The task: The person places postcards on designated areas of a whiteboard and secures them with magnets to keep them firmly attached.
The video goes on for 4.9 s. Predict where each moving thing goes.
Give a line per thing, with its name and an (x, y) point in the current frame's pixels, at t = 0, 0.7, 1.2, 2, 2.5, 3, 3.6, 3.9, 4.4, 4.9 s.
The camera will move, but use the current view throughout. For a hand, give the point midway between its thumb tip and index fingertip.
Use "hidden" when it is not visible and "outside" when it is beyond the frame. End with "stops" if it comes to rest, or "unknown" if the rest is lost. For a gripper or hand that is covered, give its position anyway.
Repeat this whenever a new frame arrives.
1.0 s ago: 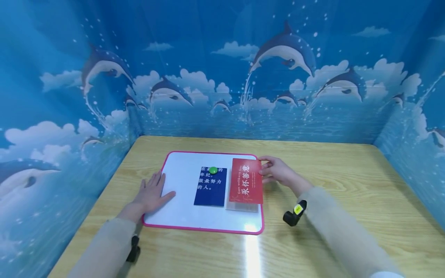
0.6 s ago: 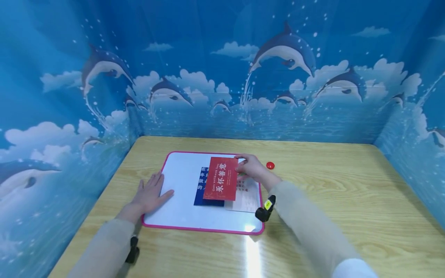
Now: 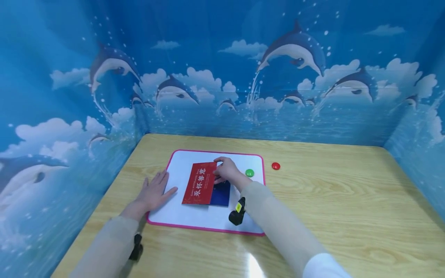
red postcard: (200, 183) (194, 184) (191, 185) (191, 185) (191, 185) (191, 185) (187, 183) stops
right hand: (213, 166) (208, 160) (206, 157) (227, 157) unknown

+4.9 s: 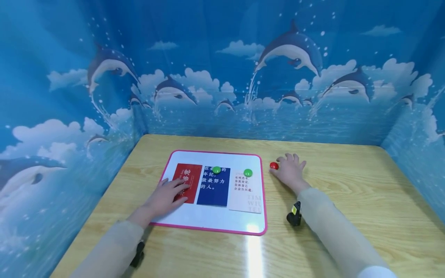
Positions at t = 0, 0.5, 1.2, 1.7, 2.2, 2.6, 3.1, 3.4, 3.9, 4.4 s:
red round magnet: (274, 165) (274, 166) (268, 162) (249, 156) (227, 155) (213, 155) (198, 159) (193, 162) (191, 165) (191, 165)
right hand: (274, 165) (274, 165) (268, 163) (248, 158) (227, 156) (213, 157) (197, 159) (192, 162) (191, 166) (190, 167)

